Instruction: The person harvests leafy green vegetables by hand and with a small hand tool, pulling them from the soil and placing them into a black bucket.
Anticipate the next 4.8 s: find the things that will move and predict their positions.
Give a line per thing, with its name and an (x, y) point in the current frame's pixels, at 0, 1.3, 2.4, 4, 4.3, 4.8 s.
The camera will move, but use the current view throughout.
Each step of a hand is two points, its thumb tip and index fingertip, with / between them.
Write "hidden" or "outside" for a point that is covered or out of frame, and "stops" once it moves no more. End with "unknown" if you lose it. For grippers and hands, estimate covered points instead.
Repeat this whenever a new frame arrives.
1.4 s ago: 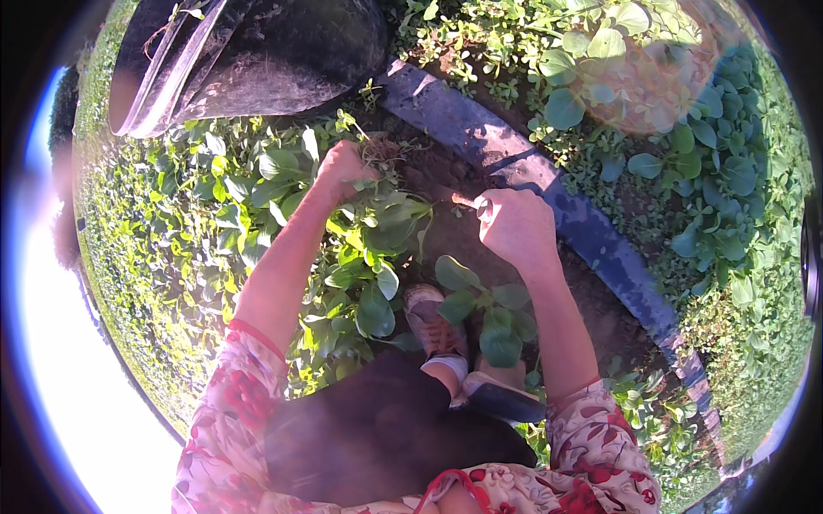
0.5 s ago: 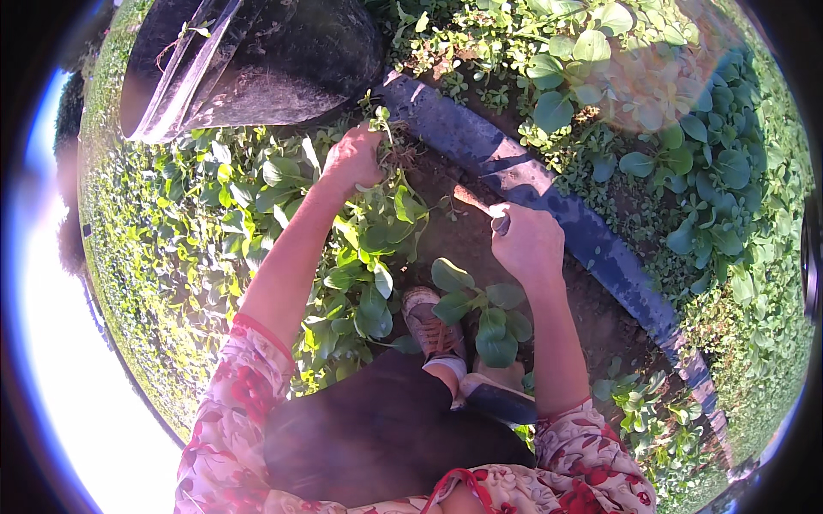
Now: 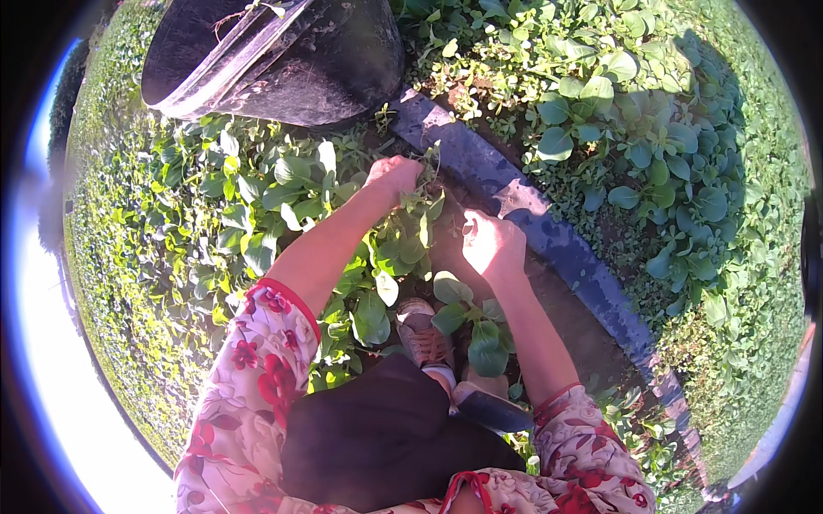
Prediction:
small metal weeding tool: (463, 218) (467, 247) (444, 236) (445, 294) (448, 300) (438, 281)
bunch of grassy weeds with roots: (422, 182) (412, 180) (399, 193) (396, 220) (392, 225) (395, 218)
left hand: (415, 188)/(413, 181) (417, 185)/(410, 178) (405, 219)/(402, 217) (391, 238)/(384, 226) (384, 248)/(383, 236) (391, 249)/(391, 231)
right hand: (470, 230)/(467, 216) (491, 247)/(480, 238) (467, 248)/(465, 241) (458, 316)/(456, 295) (452, 320)/(456, 299) (434, 287)/(434, 275)

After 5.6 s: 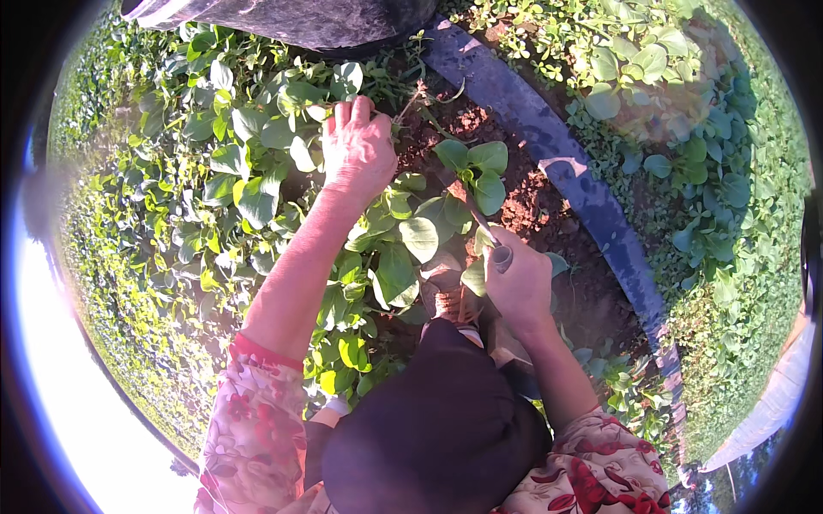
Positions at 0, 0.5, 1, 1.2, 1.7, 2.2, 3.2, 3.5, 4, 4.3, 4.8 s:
small metal weeding tool: (484, 227) (508, 135) (481, 127) (470, 121) (456, 142) (441, 132) (439, 123) (466, 137) (451, 136) (442, 131) (425, 123)
bunch of grassy weeds with roots: (404, 113) (412, 105) (403, 62) (401, 57) (367, 82) (364, 83) (364, 90) (388, 91) hidden hidden hidden
left hand: (385, 145)/(381, 134) (422, 150)/(433, 125) (404, 99)/(421, 76) (400, 82)/(406, 62) (355, 105)/(355, 92) (351, 103)/(351, 99) (352, 113)/(354, 111) (373, 117)/(373, 115) unknown
right hand: (491, 259)/(492, 234) (526, 169)/(530, 147) (506, 153)/(504, 136) (477, 132)/(472, 119) (484, 172)/(475, 148) (457, 149)/(457, 138) (446, 131)/(440, 116) (477, 150)/(471, 139) (480, 166)/(472, 147) (471, 157)/(463, 138) (439, 134)/(429, 119)

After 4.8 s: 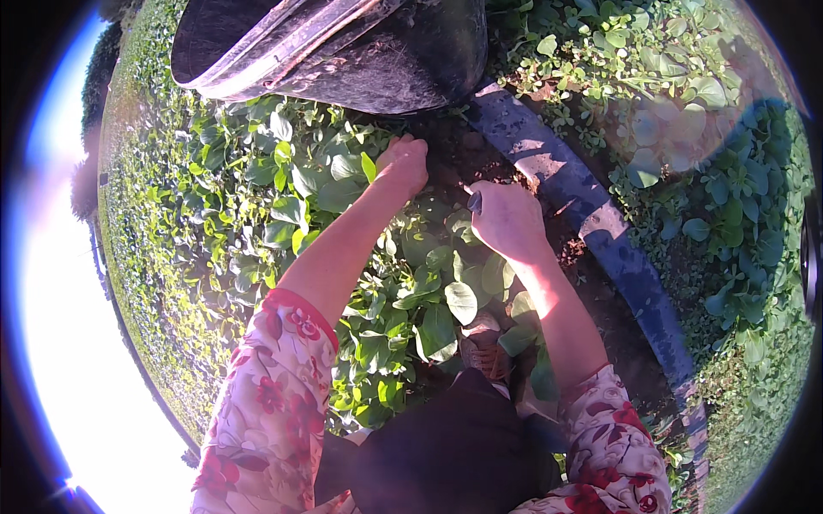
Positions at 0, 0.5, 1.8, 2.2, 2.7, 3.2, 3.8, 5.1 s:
small metal weeding tool: (471, 195) (462, 192) (457, 184) (488, 216) (498, 226) (486, 212) (480, 241) (481, 255)
bunch of leafy weeds with roots: hidden (374, 141) (383, 142) (421, 136) (410, 213) (411, 225) (412, 212) (399, 228)
left hand: (414, 168)/(418, 158) (374, 162)/(376, 155) (382, 150)/(381, 143) (418, 144)/(410, 135) (405, 226)/(404, 220) (405, 247)/(407, 244) (401, 228)/(398, 206) (390, 236)/(393, 239)
right hand: (484, 207)/(475, 191) (484, 211)/(471, 193) (478, 201)/(471, 188) (514, 238)/(505, 223) (528, 255)/(519, 237) (507, 216)/(499, 209) (488, 241)/(477, 230) (492, 261)/(481, 248)

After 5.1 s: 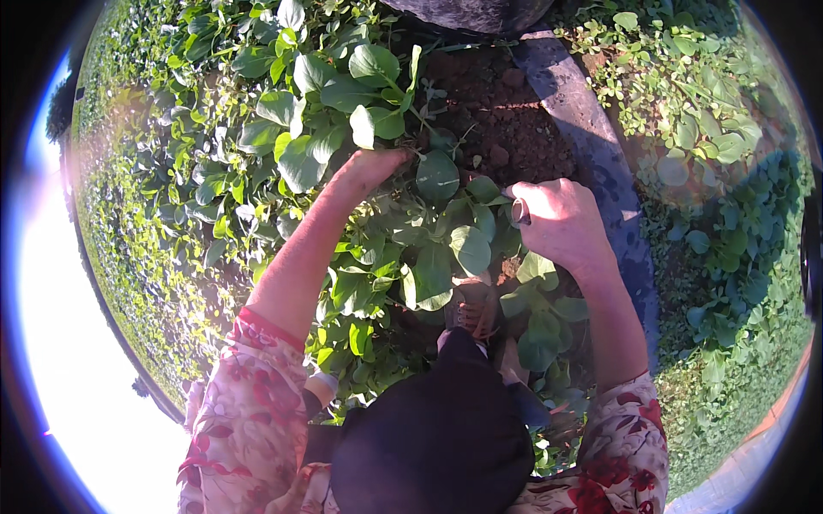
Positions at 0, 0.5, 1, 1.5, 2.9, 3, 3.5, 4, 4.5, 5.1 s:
small metal weeding tool: (513, 202) (511, 166) (473, 182) (480, 255) (496, 221) (495, 233) (483, 246) (476, 212) (468, 249) (462, 231)
bunch of leafy weeds with roots: (411, 152) (411, 168) (390, 167) (450, 179) (385, 176) (387, 176) (414, 196) (409, 201) (397, 205) (383, 196)
left hand: (401, 157)/(401, 162) (410, 185)/(403, 169) (401, 170)/(397, 157) (446, 192)/(426, 183) (376, 202)/(393, 182) (387, 182)/(393, 171) (405, 207)/(394, 194) (389, 202)/(392, 193) (389, 219)/(389, 211) (381, 206)/(380, 197)
right hand: (524, 211)/(515, 195) (515, 173)/(508, 170) (510, 199)/(497, 195) (510, 281)/(493, 258) (502, 237)/(502, 216) (505, 244)/(502, 225) (492, 250)/(487, 234) (470, 222)/(471, 215) (492, 276)/(484, 256) (469, 240)/(465, 233)

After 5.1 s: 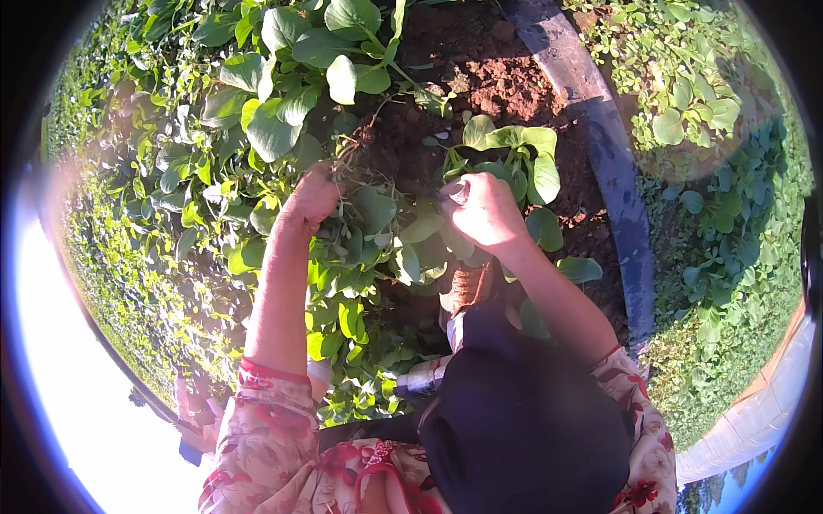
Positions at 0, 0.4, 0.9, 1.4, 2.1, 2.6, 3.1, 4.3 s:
small metal weeding tool: (445, 194) (454, 227) (444, 213) (406, 207) (452, 201) (440, 217) (459, 170) (404, 193)
bunch of leafy weeds with roots: (352, 164) (315, 171) (337, 162) (378, 194) (346, 155) hidden hidden hidden
left hand: (351, 176)/(349, 167) (258, 158)/(295, 156) (349, 173)/(336, 165) (352, 206)/(347, 202) (305, 154)/(335, 156) unknown
right hand: (453, 203)/(447, 196) (466, 238)/(455, 221) (459, 228)/(442, 208) (421, 212)/(418, 206) (461, 208)/(451, 196) (446, 221)/(441, 210) (495, 188)/(485, 177) (417, 196)/(404, 186)

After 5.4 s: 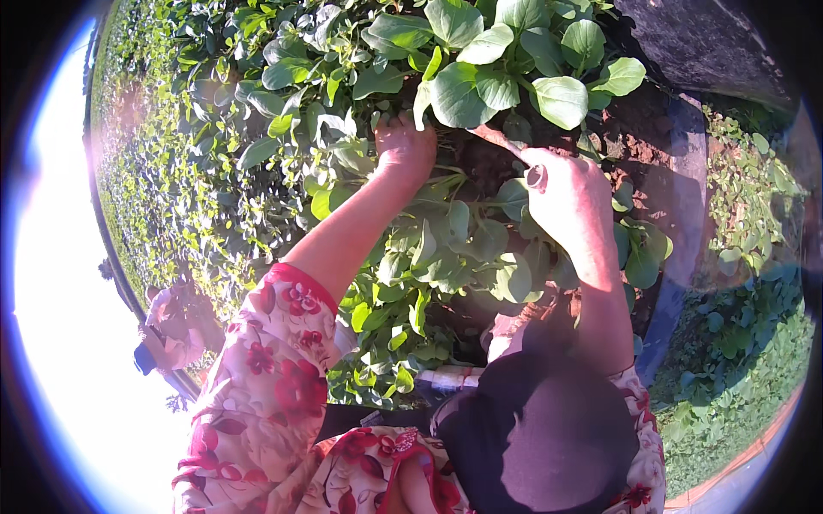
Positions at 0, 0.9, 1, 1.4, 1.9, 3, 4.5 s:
small metal weeding tool: (514, 150) (506, 137) (498, 149) (496, 138) (506, 152) (478, 171) (475, 132)
small handful of weeds: hidden (433, 133) (433, 137) (435, 140) (428, 138) (410, 135) (402, 142)
left hand: (419, 144)/(415, 136) (430, 142)/(428, 134) (425, 144)/(422, 137) (422, 145)/(421, 135) (443, 156)/(416, 139) (406, 151)/(407, 141) (391, 122)/(401, 100)
right hand: (536, 171)/(526, 158) (512, 142)/(505, 132) (518, 156)/(509, 143) (504, 147)/(493, 138) (513, 158)/(502, 152) (485, 179)/(472, 166) (476, 137)/(471, 124)

